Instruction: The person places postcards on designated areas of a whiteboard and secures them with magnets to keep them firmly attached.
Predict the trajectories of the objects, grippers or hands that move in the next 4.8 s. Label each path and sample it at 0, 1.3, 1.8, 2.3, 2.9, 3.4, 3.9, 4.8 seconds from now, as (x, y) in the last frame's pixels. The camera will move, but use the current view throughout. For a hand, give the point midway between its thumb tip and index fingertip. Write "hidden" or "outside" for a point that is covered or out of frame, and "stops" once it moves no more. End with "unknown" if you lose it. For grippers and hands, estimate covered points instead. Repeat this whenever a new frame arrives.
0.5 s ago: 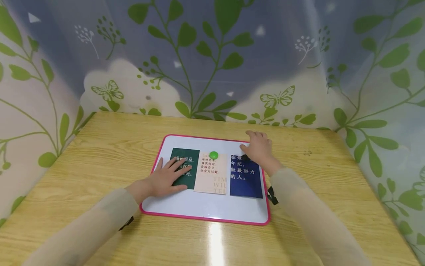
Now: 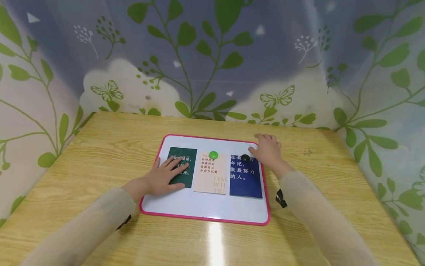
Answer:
black round magnet: hidden (274, 161) (272, 160) (264, 153) (241, 144) (218, 143) (207, 144) (185, 148)
right hand: (251, 141) (271, 161) (269, 160) (261, 153) (239, 145) (218, 144) (207, 144) (186, 147)

